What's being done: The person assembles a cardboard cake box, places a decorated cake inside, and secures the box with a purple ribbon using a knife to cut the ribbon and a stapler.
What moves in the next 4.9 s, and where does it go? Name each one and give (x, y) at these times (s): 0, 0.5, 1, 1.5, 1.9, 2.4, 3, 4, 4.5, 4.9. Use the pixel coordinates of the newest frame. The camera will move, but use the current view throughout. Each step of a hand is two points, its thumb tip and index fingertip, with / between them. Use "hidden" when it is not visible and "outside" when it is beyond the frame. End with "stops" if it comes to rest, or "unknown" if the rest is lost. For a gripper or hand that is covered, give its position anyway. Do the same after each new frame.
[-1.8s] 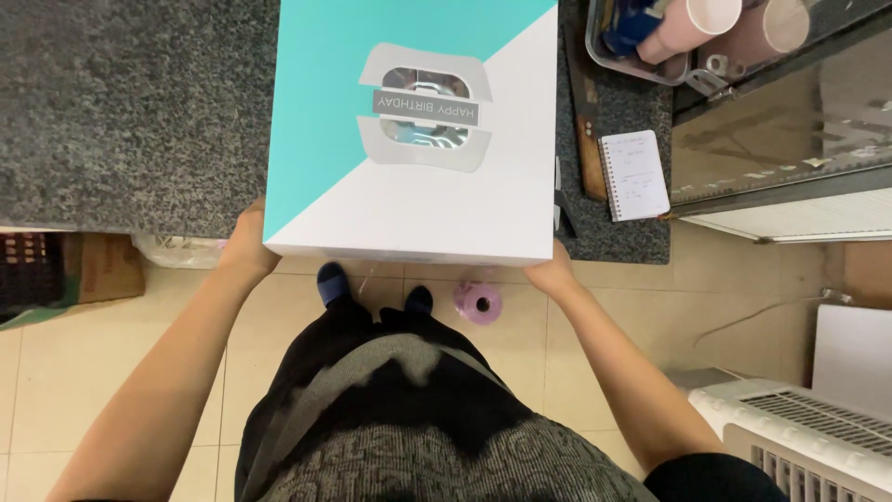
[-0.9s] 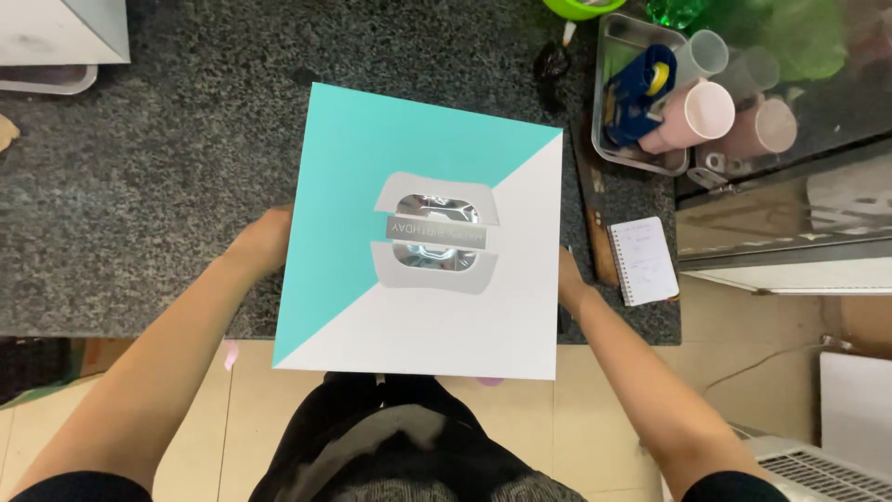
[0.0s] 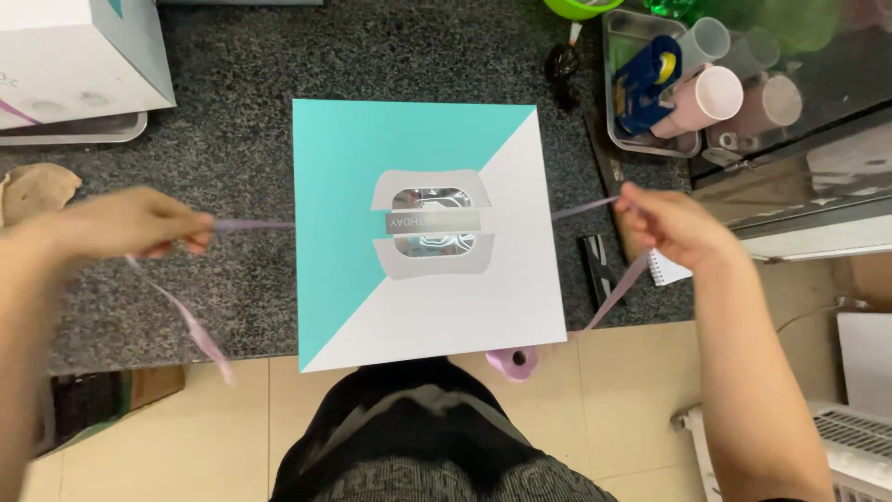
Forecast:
purple ribbon: (258, 224) (390, 180) (469, 200) (438, 222) (406, 202) (390, 229) (375, 240) (403, 255) (374, 230) (385, 232)
left hand: (203, 220)/(192, 242) (401, 171)/(431, 151) (457, 226)/(467, 228) (423, 203)/(425, 194) (361, 183)/(368, 173) (348, 158)/(343, 156) (362, 208)/(360, 219) (378, 263)/(381, 270) (354, 216)/(380, 218) (346, 149)/(355, 151)
right hand: (628, 188)/(623, 209) (507, 238)/(502, 242) (449, 234)/(478, 226) (404, 251)/(425, 256) (406, 273)/(424, 249) (407, 304)/(405, 290) (403, 294)/(407, 288) (379, 279)/(393, 270) (376, 287)/(391, 272) (382, 312)/(384, 296)

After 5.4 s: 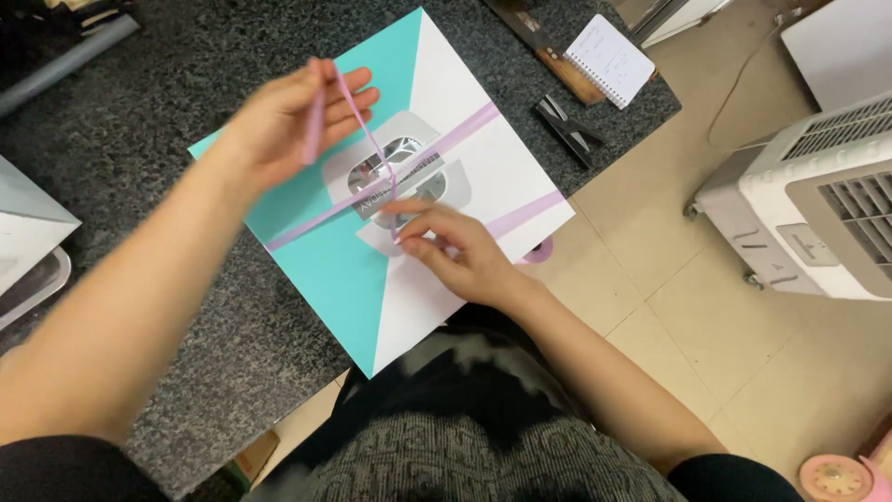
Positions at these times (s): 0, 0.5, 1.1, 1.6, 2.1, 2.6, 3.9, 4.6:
purple ribbon: (392, 181) (394, 174) (401, 167) (400, 160) (450, 189) (473, 213) (445, 86) (623, 194)
left hand: (323, 65)/(345, 84) (354, 63)/(361, 77) (362, 44)/(368, 62) (325, 47)/(314, 45) (582, 302)/(601, 283) (528, 272)/(521, 250) (438, 324)/(459, 331) (725, 121)/(708, 124)
right hand: (410, 239)/(407, 236) (416, 231)/(420, 246) (423, 232)/(427, 247) (495, 262)/(492, 256) (536, 283)/(527, 271) (571, 285)/(564, 278) outside (618, 60)/(608, 45)

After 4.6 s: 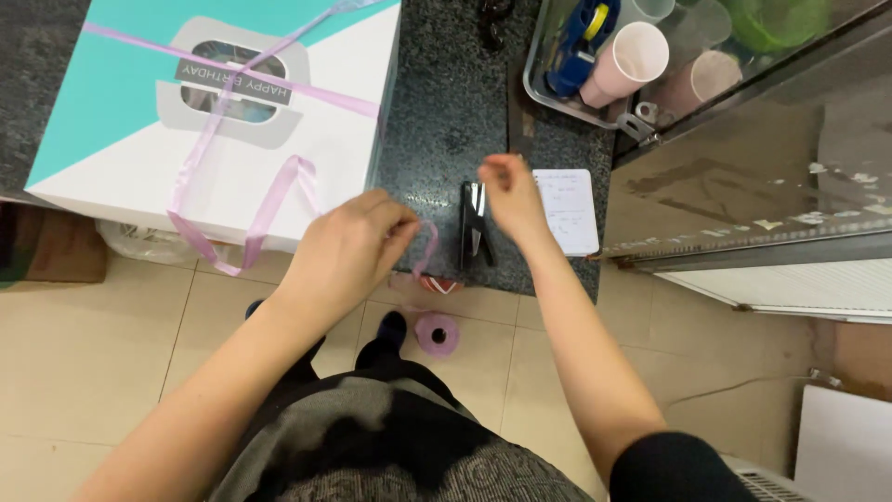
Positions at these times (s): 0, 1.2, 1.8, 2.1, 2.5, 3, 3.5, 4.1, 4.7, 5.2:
purple ribbon: (265, 209) (230, 315) (235, 340) (267, 340) (284, 359) (322, 334) (271, 307) (183, 158) (94, 35) (94, 35)
wooden-handled knife: (519, 119) (377, 394) (445, 403) (426, 445) (424, 466) (602, 394) (492, 310) (426, 170) (263, 116) (263, 116)
left hand: (415, 232)/(408, 227) (363, 330)/(358, 321) (247, 418)/(248, 404) (282, 409)/(280, 400) (362, 420)/(344, 337) (416, 395)/(421, 384) (413, 366)/(374, 316) (158, 214)/(172, 202) (170, 130)/(173, 86) (188, 138)/(195, 91)
right hand: (481, 175)/(488, 162) (389, 471)/(407, 436) (455, 479)/(477, 445) outside/(473, 480) outside (568, 451)/(581, 427) (495, 375)/(513, 345) (429, 214)/(447, 188) (196, 129)/(211, 95) (221, 135)/(250, 102)

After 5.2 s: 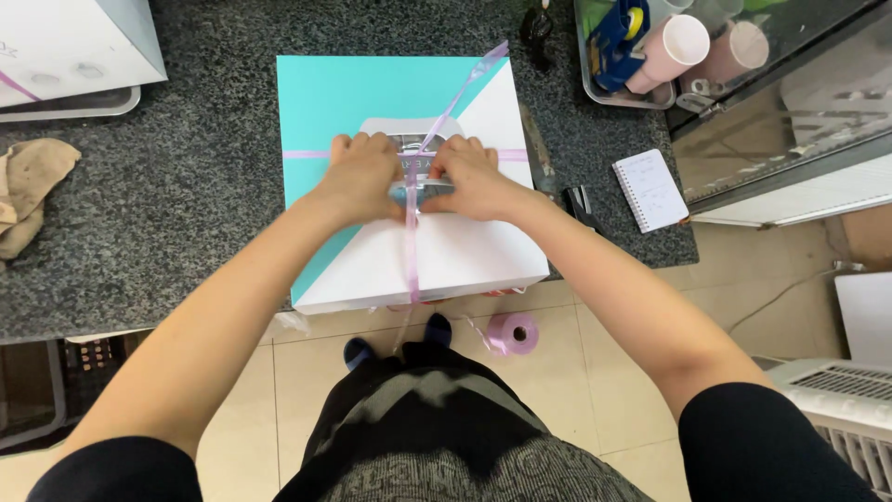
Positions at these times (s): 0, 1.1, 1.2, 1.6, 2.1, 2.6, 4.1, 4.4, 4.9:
purple ribbon: (413, 174) (427, 184) (422, 192) (189, 148) (343, 265) (526, 292) (434, 265) (440, 244) (436, 176)
left hand: (407, 226)/(395, 182) (435, 237)/(415, 221) (430, 243)/(423, 235) (31, 184)/(50, 205) (346, 227)/(371, 192) (444, 269)/(461, 253) (438, 311)/(440, 298) (432, 316)/(432, 287) (448, 320)/(436, 285)
right hand: (429, 214)/(441, 177) (442, 188)/(435, 167) (437, 178)/(429, 151) (385, 197)/(384, 179) (352, 346)/(339, 329) (829, 421)/(837, 402) (626, 308)/(623, 304) (626, 264)/(621, 248) (536, 229)/(529, 217)

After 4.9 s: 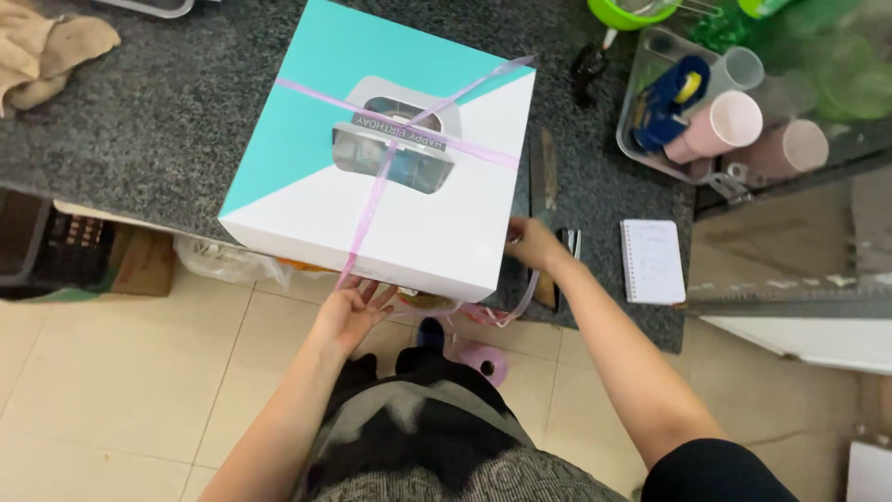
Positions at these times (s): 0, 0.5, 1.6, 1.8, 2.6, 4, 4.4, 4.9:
teal and white cake box: (390, 148) (357, 144) (314, 187) (331, 196) (355, 155) (317, 105) stops
purple ribbon: (390, 151) (355, 139) (314, 180) (322, 198) (353, 135) (352, 103) (333, 108) (332, 108)
left hand: (363, 305)/(371, 267) (333, 307)/(321, 255) (266, 264)/(281, 248) (269, 263)/(281, 247) (300, 262)/(322, 260) (324, 84)/(329, 80) (296, 93)/(288, 63) (331, 108)/(325, 111)
right hand: (497, 247)/(497, 233) (496, 236)/(502, 232) (461, 145)/(454, 135) (435, 123)/(445, 116) outside (392, 31)/(401, 43) (353, 102)/(346, 107) (356, 116)/(344, 120)

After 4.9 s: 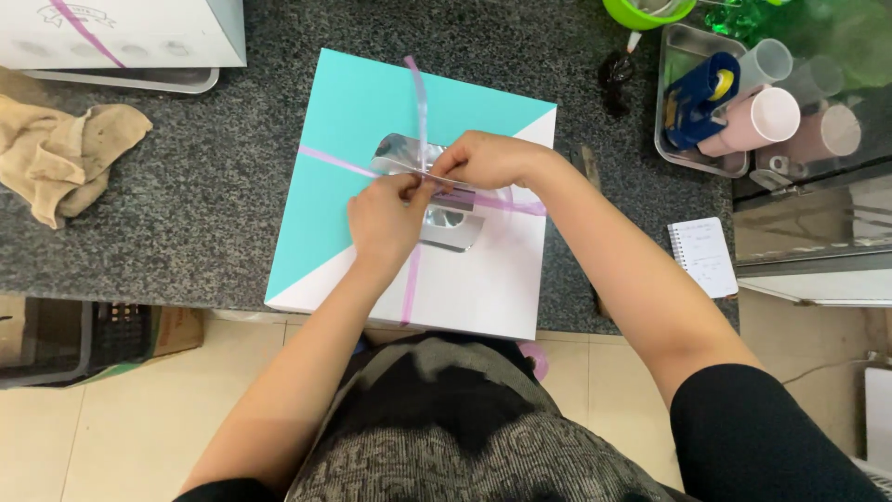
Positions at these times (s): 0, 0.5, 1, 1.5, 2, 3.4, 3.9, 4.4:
purple ribbon: (425, 181) (419, 200) (423, 194) (431, 189) (436, 192) (430, 175) (433, 168) (434, 165)
left hand: (431, 186)/(420, 186) (389, 192)/(403, 203) (410, 201)/(407, 203) (430, 198)/(433, 212) (426, 200)/(434, 204) (420, 163)/(423, 166) (422, 166)/(419, 171) (419, 157)/(425, 161)
right hand: (446, 184)/(431, 188) (467, 162)/(456, 159) (449, 191)/(452, 187) (454, 184)/(455, 172) (444, 208)/(448, 212) (475, 121)/(484, 143) (436, 160)/(437, 178) (446, 160)/(444, 164)

